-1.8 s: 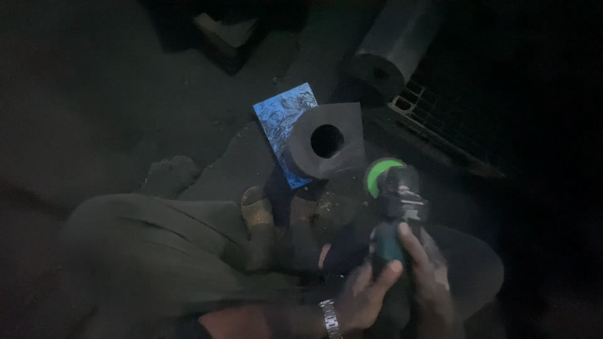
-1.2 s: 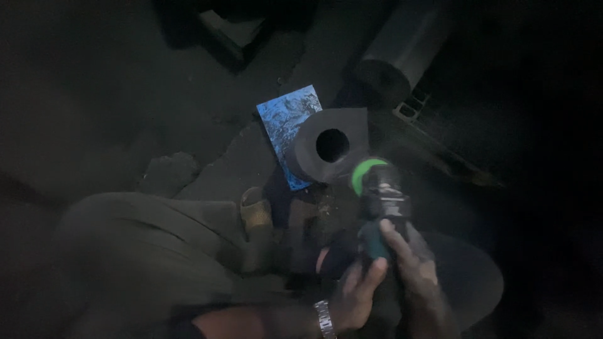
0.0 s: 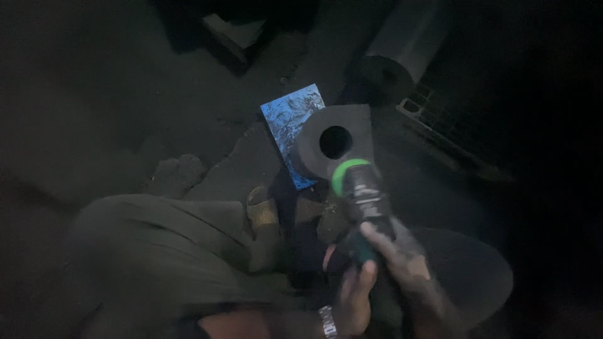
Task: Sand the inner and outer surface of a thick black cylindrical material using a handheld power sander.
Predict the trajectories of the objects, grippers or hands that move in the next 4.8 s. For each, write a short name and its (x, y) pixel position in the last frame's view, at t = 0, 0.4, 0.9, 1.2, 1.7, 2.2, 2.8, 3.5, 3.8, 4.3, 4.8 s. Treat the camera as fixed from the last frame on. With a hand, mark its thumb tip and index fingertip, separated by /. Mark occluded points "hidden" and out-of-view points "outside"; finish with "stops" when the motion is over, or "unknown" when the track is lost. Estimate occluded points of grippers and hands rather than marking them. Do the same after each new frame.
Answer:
handheld power sander with green disc: (366, 211) (365, 212) (358, 207) (369, 208) (370, 206) (377, 203) (385, 214) (385, 207) (362, 216) (396, 223) (394, 223)
left hand: (367, 259)/(381, 257) (368, 262)/(381, 261) (366, 257)/(374, 269) (373, 258)/(374, 271) (369, 253)/(387, 256) (376, 251)/(390, 262) (382, 260)/(391, 259) (383, 254)/(390, 277) (368, 268)/(380, 263) (388, 269)/(399, 277) (389, 269)/(392, 290)
right hand: (376, 224)/(387, 220) (375, 237)/(374, 218) (366, 230)/(371, 226) (374, 243)/(379, 222) (376, 239)/(377, 221) (381, 248)/(382, 218) (396, 249)/(399, 228) (381, 258)/(384, 224) (374, 240)/(381, 238) (394, 271)/(404, 241) (396, 255)/(395, 234)

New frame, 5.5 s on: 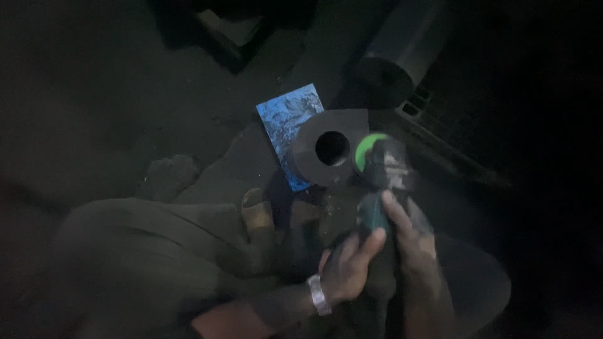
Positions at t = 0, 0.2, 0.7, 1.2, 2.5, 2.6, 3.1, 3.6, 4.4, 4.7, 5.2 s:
handheld power sander with green disc: (383, 186) (394, 215) (386, 212) (389, 201) (347, 151) (366, 153) (388, 203) (390, 211) (392, 205) (388, 206) (369, 216)
left hand: (376, 229)/(386, 252) (385, 262)/(393, 268) (378, 259)/(378, 272) (380, 246)/(386, 267) (345, 197)/(366, 200) (354, 194)/(375, 202) (383, 251)/(389, 264) (388, 258)/(394, 274) (389, 253)/(395, 271) (385, 257)/(389, 269) (375, 269)/(384, 274)
right hand: (376, 243)/(388, 208) (384, 260)/(398, 229) (378, 262)/(392, 232) (378, 250)/(391, 215) (350, 160)/(353, 160) (373, 170)/(378, 164) (378, 255)/(391, 223) (387, 255)/(393, 224) (399, 237)/(398, 212) (388, 249)/(395, 218) (377, 261)/(378, 233)

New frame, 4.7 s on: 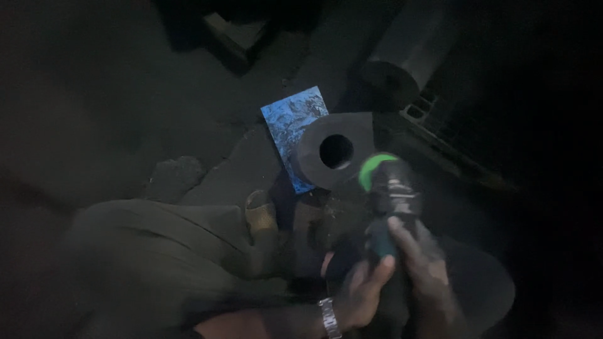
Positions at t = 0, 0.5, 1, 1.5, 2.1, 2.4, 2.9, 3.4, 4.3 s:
handheld power sander with green disc: (391, 208) (372, 218) (399, 226) (392, 225) (385, 196) (399, 237) (389, 220) (373, 212) (383, 212)
left hand: (388, 260)/(392, 272) (377, 272)/(386, 277) (391, 276)/(391, 274) (381, 294)/(383, 280) (377, 247)/(380, 268) (385, 284)/(393, 284) (380, 266)/(382, 271) (375, 260)/(383, 282) (379, 261)/(382, 278)
right hand: (391, 252)/(397, 221) (380, 263)/(380, 236) (397, 276)/(410, 247) (400, 261)/(394, 241) (374, 248)/(393, 215) (391, 282)/(401, 254) (386, 265)/(392, 238) (383, 251)/(376, 230) (386, 257)/(385, 231)

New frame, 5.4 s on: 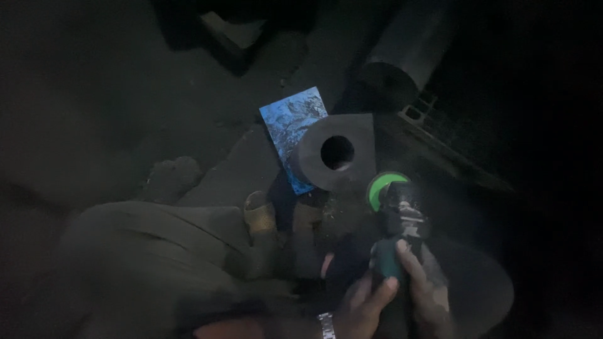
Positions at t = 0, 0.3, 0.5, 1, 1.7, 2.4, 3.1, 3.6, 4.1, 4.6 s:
handheld power sander with green disc: (399, 229) (394, 216) (382, 215) (382, 206) (383, 210) (390, 208) (390, 207) (375, 216) (359, 219) (352, 224)
left hand: (386, 274)/(391, 280) (387, 261)/(395, 272) (383, 264)/(391, 278) (381, 255)/(392, 274) (384, 261)/(393, 262) (387, 255)/(385, 263) (381, 267)/(380, 270) (373, 272)/(374, 271) (366, 271)/(369, 276) (355, 275)/(358, 278)
right hand: (409, 249)/(399, 243) (394, 262)/(392, 233) (387, 258)/(388, 228) (385, 255)/(381, 227) (383, 258)/(392, 227) (406, 232)/(389, 227) (406, 232)/(392, 219) (380, 251)/(381, 228) (367, 255)/(366, 239) (364, 260)/(369, 235)

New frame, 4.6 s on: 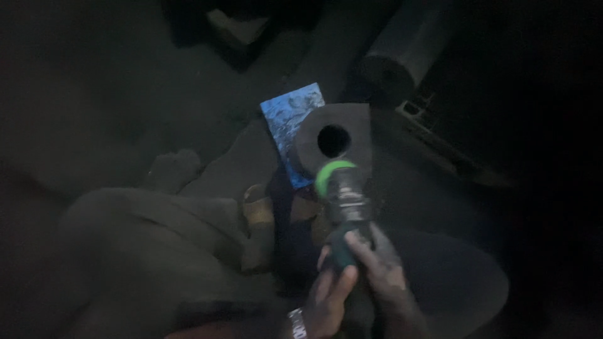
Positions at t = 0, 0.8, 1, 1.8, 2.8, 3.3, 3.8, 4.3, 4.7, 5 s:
handheld power sander with green disc: (347, 217) (426, 227) (429, 230) (372, 198) (384, 195) (372, 203) (403, 206) (434, 227) (434, 229) (437, 223)
left hand: (350, 267)/(354, 271) (386, 193)/(374, 145) (377, 194)/(363, 146) (362, 258)/(364, 258) (370, 268)/(355, 258) (363, 306)/(366, 268) (380, 283)/(392, 251) (389, 173)/(377, 125) (334, 185)/(323, 139) (335, 180)/(322, 144)
right hand: (359, 252)/(363, 228) (438, 232)/(413, 226) (440, 234)/(416, 228) (386, 209)/(374, 204) (376, 242)/(385, 213) (386, 222)/(371, 218) (411, 211)/(396, 211) (447, 227)/(427, 221) (445, 233)/(425, 225) (454, 229)/(431, 223)

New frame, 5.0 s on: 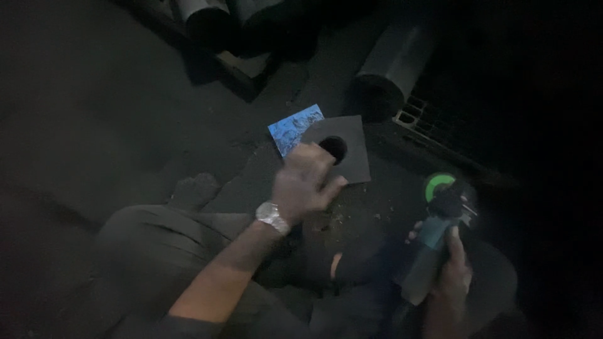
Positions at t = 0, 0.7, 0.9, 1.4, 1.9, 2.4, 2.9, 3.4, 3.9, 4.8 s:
handheld power sander with green disc: (441, 224) (436, 233) (425, 230) (395, 224) (296, 181) (262, 172) (294, 171) (288, 172) (331, 170) (334, 170)
thick black hollow cylinder: (332, 153) (296, 131) (274, 150) (323, 172) (325, 159) stops
left hand: (341, 188)/(328, 155) (304, 122)/(279, 130) (228, 118)/(223, 142) (273, 148)/(281, 162) (266, 188)/(274, 196) (257, 189)/(260, 191) (288, 189)/(281, 193) (287, 190)/(281, 193) (326, 187)/(314, 189) (330, 187)/(320, 189)
right hand: (457, 228)/(437, 226) (450, 234)/(426, 229) (431, 233)/(416, 231) (392, 260)/(387, 244) (291, 174)/(296, 178) (254, 164)/(256, 171) (287, 165)/(286, 171) (288, 165)/(294, 170) (329, 161)/(328, 170) (333, 163)/(329, 170)

